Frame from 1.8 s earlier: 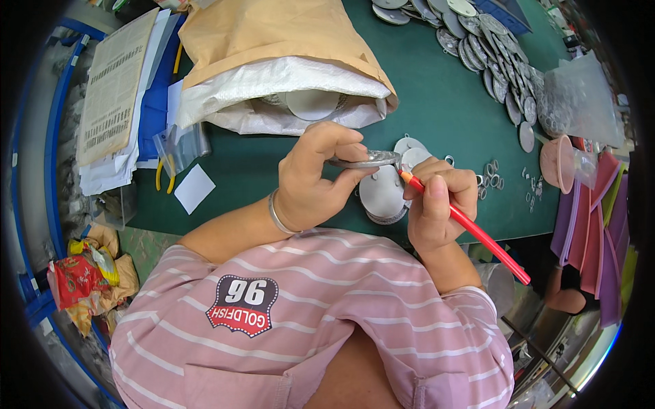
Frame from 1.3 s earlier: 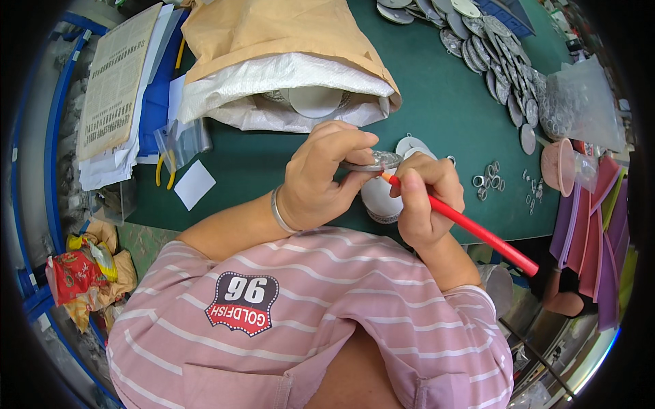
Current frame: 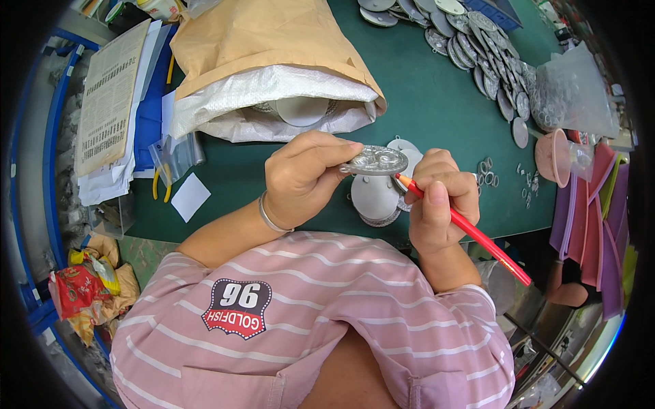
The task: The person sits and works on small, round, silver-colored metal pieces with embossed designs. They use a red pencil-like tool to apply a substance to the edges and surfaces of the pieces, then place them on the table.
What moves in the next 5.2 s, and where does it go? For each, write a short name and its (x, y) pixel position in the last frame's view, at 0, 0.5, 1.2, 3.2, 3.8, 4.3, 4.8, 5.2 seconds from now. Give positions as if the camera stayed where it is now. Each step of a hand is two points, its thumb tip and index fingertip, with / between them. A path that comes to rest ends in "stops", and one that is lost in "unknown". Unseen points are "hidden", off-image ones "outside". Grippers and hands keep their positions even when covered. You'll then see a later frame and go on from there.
red pencil: (466, 226) (475, 190) (443, 202) (401, 20) (438, 191) (478, 219) (427, 206) (446, 200)
embossed silver metal disc: (372, 161) (371, 152) (365, 150) (408, 171) stops
embossed silver metal disc: hidden hidden hidden outside (386, 152) (370, 155) (362, 158) (374, 161)
left hand: (345, 164)/(357, 145) (338, 159)/(358, 142) (323, 103)/(373, 122) (338, 136)/(347, 128) (385, 177)/(381, 145) (360, 166)/(363, 146) (365, 170)/(365, 152) (355, 138)/(379, 157)
right hand: (427, 181)/(428, 188) (445, 135)/(425, 129) (399, 161)/(419, 162) (411, 1)/outside (399, 151)/(431, 150) (452, 167)/(453, 137) (376, 163)/(399, 157) (392, 165)/(424, 159)

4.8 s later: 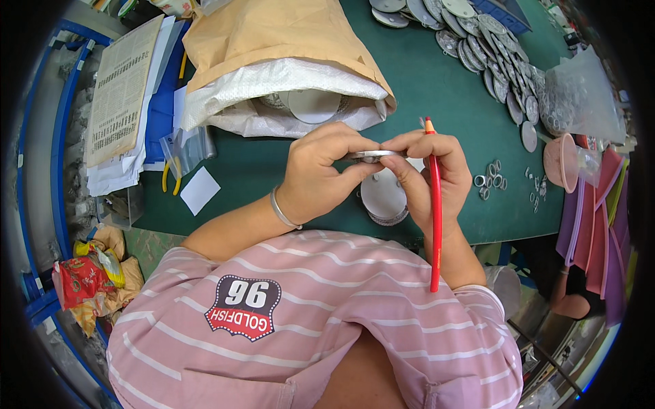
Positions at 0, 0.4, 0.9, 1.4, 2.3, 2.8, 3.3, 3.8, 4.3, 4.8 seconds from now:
red pencil: (436, 204) (455, 198) (449, 202) (433, 203) (473, 230) (457, 216) (459, 215) (456, 204) (440, 199) (429, 203)
left hand: (375, 167)/(376, 149) (366, 135)/(390, 156) (370, 163)/(360, 144) (371, 161)/(362, 152) (367, 158)/(351, 149) (369, 158)/(353, 153) (365, 158)/(352, 153) (366, 162)/(360, 156) (375, 164)/(367, 147) (369, 164)/(366, 152)
right hand: (386, 160)/(409, 155) (402, 162)/(434, 157) (400, 156)/(431, 155) (382, 165)/(419, 154) (431, 187)/(443, 184) (403, 173)/(420, 177) (405, 173)/(419, 182) (394, 165)/(404, 174) (388, 162)/(417, 159) (380, 169)/(402, 163)

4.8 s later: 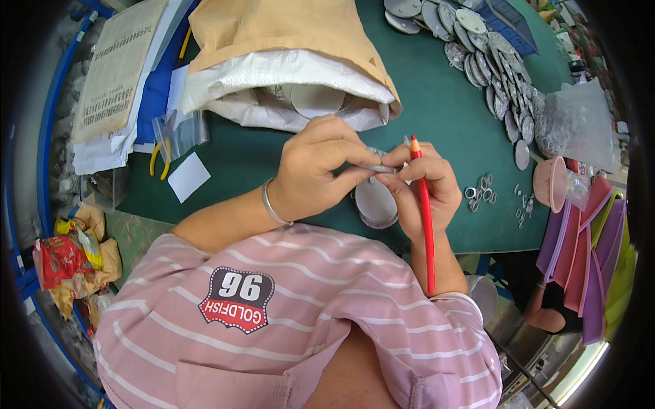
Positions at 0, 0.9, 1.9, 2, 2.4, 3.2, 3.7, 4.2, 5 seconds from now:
red pencil: (426, 214) (451, 213) (472, 224) (466, 219) (455, 205) (452, 210) (472, 196) (471, 98) (482, 192)
embossed silver metal disc: (377, 166) (389, 168) (390, 158) (390, 159) (387, 167) (393, 149) (417, 180) stops
left hand: (369, 168)/(369, 157) (381, 176)/(381, 152) (369, 139)/(375, 132) (370, 142)/(374, 135) (367, 148)/(370, 140) (355, 127)/(383, 159) (293, 70)/(295, 62) (307, 87)/(306, 68) (381, 99)/(414, 151)
right hand: (380, 174)/(404, 171) (401, 177)/(432, 174) (455, 154)/(451, 150) (434, 169)/(439, 170) (427, 149)/(432, 147) (413, 159)/(435, 160) (438, 147)/(452, 154) (479, 77)/(489, 73) (459, 132)/(481, 150)

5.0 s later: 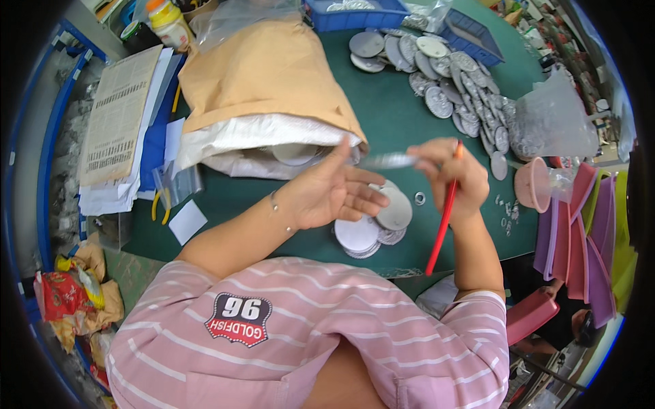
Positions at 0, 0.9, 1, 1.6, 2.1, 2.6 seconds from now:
red pencil: (447, 210) (401, 234) (405, 234) (414, 237) (406, 241) (426, 237)
embossed silver metal disc: (389, 161) (353, 194) (352, 190) (352, 204) (346, 188) (342, 190)
left hand: (349, 141)/(384, 182) (345, 205)/(347, 190) (339, 204)/(336, 188) (332, 183)/(356, 197) (346, 198)/(338, 182) (340, 194)/(341, 186)
right hand: (419, 159)/(441, 172) (368, 195)/(399, 195) (372, 193)/(401, 195) (374, 197)/(409, 202) (372, 196)/(404, 203) (402, 191)/(405, 181)

